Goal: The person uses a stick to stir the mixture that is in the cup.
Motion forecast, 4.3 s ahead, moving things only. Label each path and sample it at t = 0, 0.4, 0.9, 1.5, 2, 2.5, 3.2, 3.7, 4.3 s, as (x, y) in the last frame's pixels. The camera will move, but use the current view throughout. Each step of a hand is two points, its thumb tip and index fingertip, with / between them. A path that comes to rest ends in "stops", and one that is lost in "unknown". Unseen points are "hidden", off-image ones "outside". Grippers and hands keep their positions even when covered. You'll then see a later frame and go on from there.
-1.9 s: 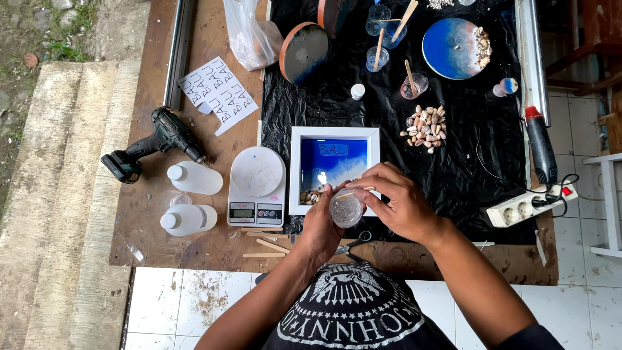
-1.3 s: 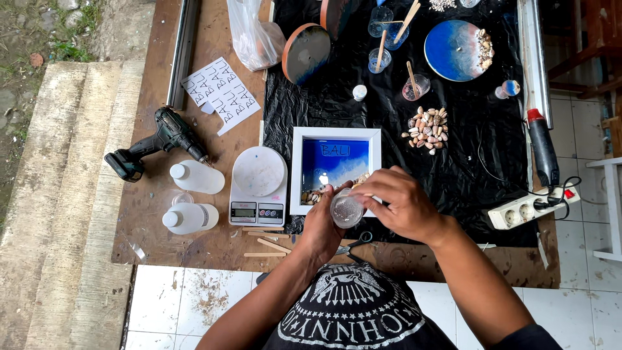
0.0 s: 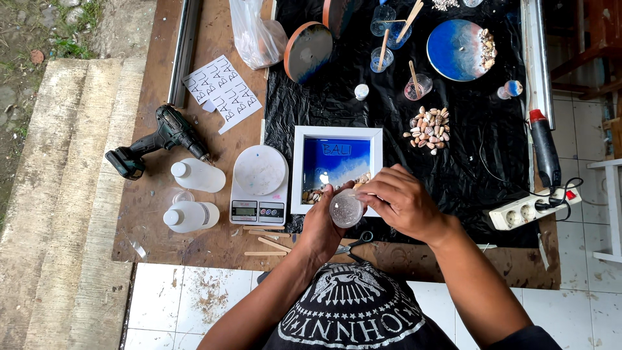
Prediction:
small clear plastic cup: (347, 208) (341, 207) (339, 203) (340, 203) (339, 204) (340, 204) (338, 211) (319, 225) (299, 223)
wooden stirring stick: (362, 194) (343, 205) (344, 201) (345, 197) (348, 201) (343, 199) (342, 205) (323, 232) (287, 222)
left hand: (330, 185)/(351, 183) (324, 187)/(344, 183) (323, 179)/(341, 187) (321, 182)/(342, 181) (319, 183)/(341, 181) (323, 183)/(343, 180) (320, 189)/(341, 185) (300, 204)/(320, 198) (280, 200)/(303, 193)
right hand: (358, 195)/(353, 193) (346, 206)/(340, 202) (329, 236)/(333, 238) (341, 200)/(335, 197) (346, 202)/(343, 204) (345, 200)/(343, 203) (346, 205)/(344, 205) (321, 226)/(320, 229) (291, 220)/(286, 215)

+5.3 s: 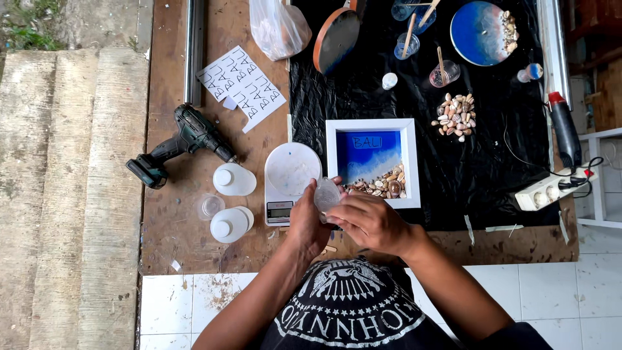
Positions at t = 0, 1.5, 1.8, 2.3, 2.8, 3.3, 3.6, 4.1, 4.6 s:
small clear plastic cup: (327, 197) (335, 209) (337, 211) (336, 208) (342, 211) (343, 209) (341, 207) stops
wooden stirring stick: (328, 214) (341, 194) (355, 197) (355, 197) (354, 196) (347, 222) (348, 215) (368, 215) (342, 219)
left hand: (315, 181)/(339, 180) (322, 190)/(343, 189) (325, 193)/(347, 188) (325, 195)/(340, 197) (331, 192)/(349, 192) (333, 191)/(351, 189) (328, 190)/(350, 186) (322, 185)/(347, 180) (326, 191)/(346, 181)
right hand: (332, 218)/(326, 217) (340, 186)/(342, 189) (358, 185)/(360, 192) (332, 223)/(335, 227) (353, 187)/(353, 190) (348, 218)/(345, 223) (351, 214)/(347, 216) (361, 213)/(358, 214) (348, 221)/(340, 218)

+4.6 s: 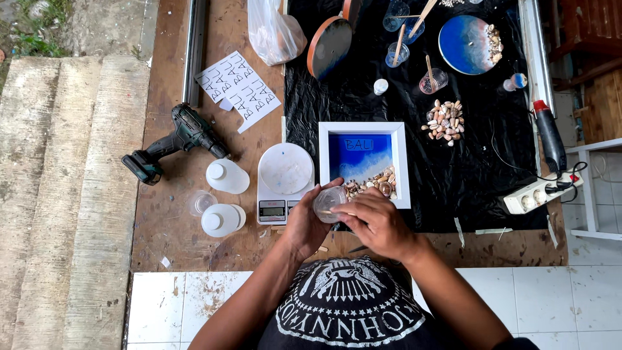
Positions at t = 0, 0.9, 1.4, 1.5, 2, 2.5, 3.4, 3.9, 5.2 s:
wooden stirring stick: (332, 211) (343, 206) (344, 196) (331, 206) (334, 202) (340, 198) (338, 213) (337, 203) (336, 221)
right hand: (338, 212)/(331, 210) (340, 203)/(340, 206) (345, 196)/(340, 195) (335, 209)/(332, 212) (342, 206)/(338, 207) (345, 201)/(341, 201) (343, 210)/(342, 214) (342, 207)/(337, 208) (340, 223)/(336, 222)

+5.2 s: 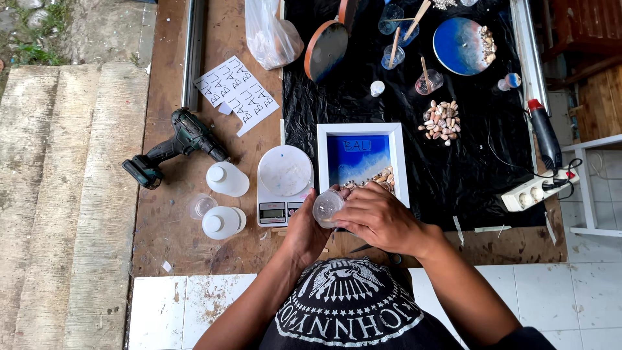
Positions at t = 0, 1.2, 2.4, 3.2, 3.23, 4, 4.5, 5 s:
wooden stirring stick: (333, 221) (332, 198) (328, 211) (335, 210) (337, 210) (359, 212) (345, 209) (366, 216)
right hand: (337, 222)/(334, 221) (340, 200)/(335, 200) (333, 212)/(331, 212) (359, 228)/(348, 220) (361, 228)/(350, 221) (383, 223)/(372, 215) (365, 218)/(357, 210) (385, 225)/(377, 217)

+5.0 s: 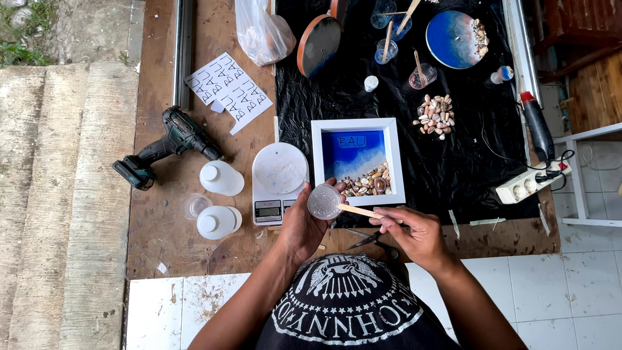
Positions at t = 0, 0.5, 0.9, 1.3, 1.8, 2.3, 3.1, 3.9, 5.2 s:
small clear plastic cup: (325, 202) (325, 203) (325, 203) (325, 204) (327, 204) (327, 206) (325, 205) (325, 203) (345, 210)
wooden stirring stick: (363, 212) (349, 208) (352, 211) (367, 213) (347, 208) (362, 211) (332, 200) (335, 200) (365, 211)
left hand: (306, 184)/(334, 181) (307, 184)/(335, 182) (307, 184)/(335, 181) (308, 186)/(336, 182) (309, 186)/(336, 182) (310, 186)/(338, 183) (309, 187)/(333, 184) (308, 183)/(333, 181) (333, 188)/(355, 188)
right hand: (382, 221)/(374, 212) (372, 216)/(363, 207) (372, 220)/(364, 213) (391, 223)/(383, 214) (370, 218)/(360, 212) (383, 221)/(376, 215) (330, 202)/(331, 202) (337, 203)/(337, 203) (361, 212)/(361, 213)

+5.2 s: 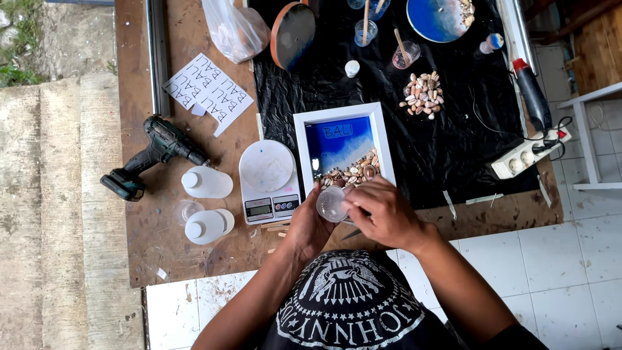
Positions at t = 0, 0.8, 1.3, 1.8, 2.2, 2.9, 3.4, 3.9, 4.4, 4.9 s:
small clear plastic cup: (332, 204) (356, 198) (364, 198) stops
wooden stirring stick: (347, 205) (370, 200) (372, 189) (376, 188) (380, 187) (375, 191) (374, 202) (380, 198) (374, 197) (382, 189)
left hand: (318, 183)/(341, 181) (344, 187)/(359, 181) (350, 183)/(366, 174) (349, 188)/(367, 185) (345, 190)/(363, 182) (349, 187)/(366, 177) (345, 186)/(361, 177) (345, 187)/(361, 177) stops
right hand: (342, 207)/(344, 207) (372, 199)/(369, 199) (376, 189)/(373, 190) (372, 203)/(370, 202) (384, 183)/(384, 184) (382, 194)/(377, 193) (381, 204)/(378, 205) (384, 200)/(383, 201) (382, 203)/(378, 205) (385, 190)/(389, 191)

